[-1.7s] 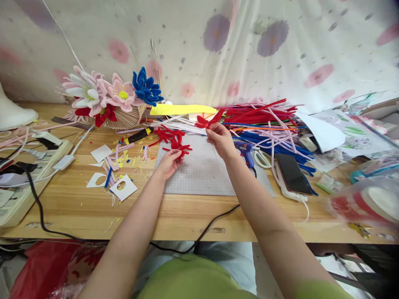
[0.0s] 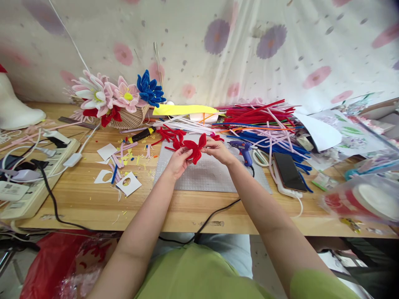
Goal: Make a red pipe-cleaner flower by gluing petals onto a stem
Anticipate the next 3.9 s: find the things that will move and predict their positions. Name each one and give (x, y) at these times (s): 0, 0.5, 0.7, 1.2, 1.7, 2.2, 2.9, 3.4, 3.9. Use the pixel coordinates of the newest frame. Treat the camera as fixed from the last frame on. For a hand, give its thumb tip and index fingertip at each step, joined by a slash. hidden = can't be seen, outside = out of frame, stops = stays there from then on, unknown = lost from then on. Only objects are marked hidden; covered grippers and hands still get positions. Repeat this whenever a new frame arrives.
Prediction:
right hand: (200, 151)/(198, 150) (200, 153)/(198, 150) (199, 152)/(197, 150) (209, 136)/(210, 140) (207, 137)/(209, 145) (198, 154)/(202, 141) stops

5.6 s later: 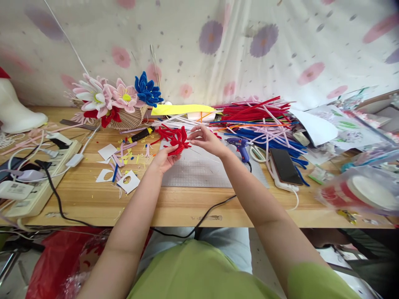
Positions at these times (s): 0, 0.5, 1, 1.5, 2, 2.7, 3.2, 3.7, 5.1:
thin wire stem with red bud: (190, 150) (185, 155) (186, 155) (187, 154) (186, 155) (185, 155) (183, 156) (185, 161) (179, 163)
left hand: (178, 146)/(180, 143) (176, 145)/(181, 142) (177, 144)/(182, 141) (188, 143)/(186, 146) (187, 140)/(186, 145) (187, 140)/(186, 143) (187, 137)/(186, 140) (185, 139)/(188, 141) (190, 146)/(190, 147)
right hand: (190, 143)/(192, 133) (182, 147)/(182, 149) (182, 149)/(184, 148) (183, 145)/(187, 147) (184, 141)/(186, 147) (184, 149)/(187, 149) (188, 137)/(187, 116) (191, 138)/(185, 119) (192, 144)/(183, 125)

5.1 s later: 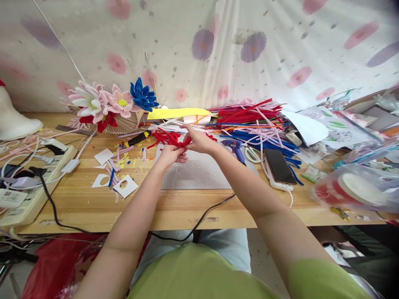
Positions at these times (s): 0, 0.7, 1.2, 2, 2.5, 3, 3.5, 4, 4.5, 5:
red pipe-cleaner petal ring: (182, 142) (182, 144) (175, 139) (181, 139) (170, 133) (176, 149) stops
thin wire stem with red bud: (176, 166) (175, 168) (175, 169) (178, 163) hidden hidden hidden hidden hidden (160, 153)
left hand: (186, 149)/(186, 150) (189, 151)/(187, 152) (176, 145)/(179, 148) (181, 145)/(182, 146) (171, 140)/(168, 141) (174, 154)/(174, 156) (179, 154)/(175, 157) (176, 153)/(178, 156) (178, 152)/(178, 156) (169, 152)/(173, 152)
right hand: (188, 147)/(179, 129) (188, 148)/(178, 129) (196, 130)/(198, 125) (181, 145)/(178, 130) (186, 132)/(184, 118) (175, 149)/(175, 134) (172, 151)/(175, 140) (176, 149)/(177, 139) (173, 153)/(176, 142) (190, 128)/(197, 139)

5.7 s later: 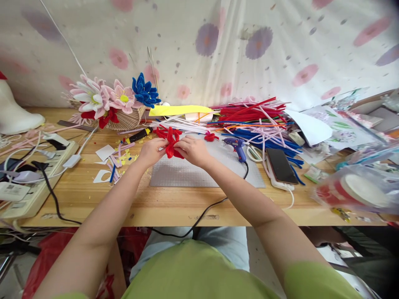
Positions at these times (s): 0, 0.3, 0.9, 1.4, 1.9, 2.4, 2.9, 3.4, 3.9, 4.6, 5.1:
red pipe-cleaner petal ring: (172, 145) (173, 146) (174, 146) (174, 149) (175, 152) (175, 154) (175, 148) (176, 148) (174, 148) (182, 150) (197, 147)
thin wire stem with red bud: hidden hidden hidden (162, 151) hidden hidden hidden hidden hidden (173, 154) (182, 150)
left hand: (169, 148)/(172, 147) (169, 148)/(173, 147) (170, 149)/(173, 148) (169, 151)/(172, 151) (174, 152)/(176, 154) (175, 153)/(177, 155) (173, 150)/(176, 152) (172, 150)/(175, 152) (168, 151)/(174, 152) (179, 154)/(180, 153) (199, 154)/(197, 152)
right hand: (175, 148)/(173, 149) (179, 145)/(176, 147) (176, 149)/(175, 150) (195, 137)/(201, 146) (173, 153)/(177, 144) (173, 157)/(176, 148) (177, 146)/(179, 142) (181, 143)/(181, 143) (179, 148)/(181, 149) (206, 148)/(206, 151) (211, 146)/(211, 151)

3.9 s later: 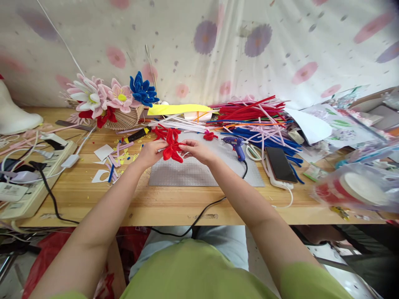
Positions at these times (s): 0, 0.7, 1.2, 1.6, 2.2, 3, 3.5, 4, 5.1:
red pipe-cleaner petal ring: (173, 147) (181, 149) (196, 146) (197, 144) (195, 139) stops
thin wire stem with red bud: hidden (172, 153) (181, 149) (188, 147) (186, 144) hidden hidden (190, 159) (190, 159)
blue hot glue gun: (236, 145) (236, 145) (236, 145) (236, 145) (236, 145) (236, 145) (236, 145) (236, 145) (231, 151)
left hand: (167, 150)/(173, 151) (177, 153)/(179, 152) (198, 153)/(196, 151) (197, 146)/(197, 147) (196, 143)/(194, 142) (190, 146)/(191, 142) (189, 145)/(189, 153) (201, 156)/(200, 154) (195, 151)/(194, 155)
right hand: (177, 147)/(180, 148) (205, 147)/(205, 150) (210, 145)/(210, 150) (210, 146)/(210, 149) (210, 146)/(209, 150) (211, 142)/(207, 132) (213, 149)/(209, 140) (206, 164)/(199, 159) (226, 154)/(225, 158)

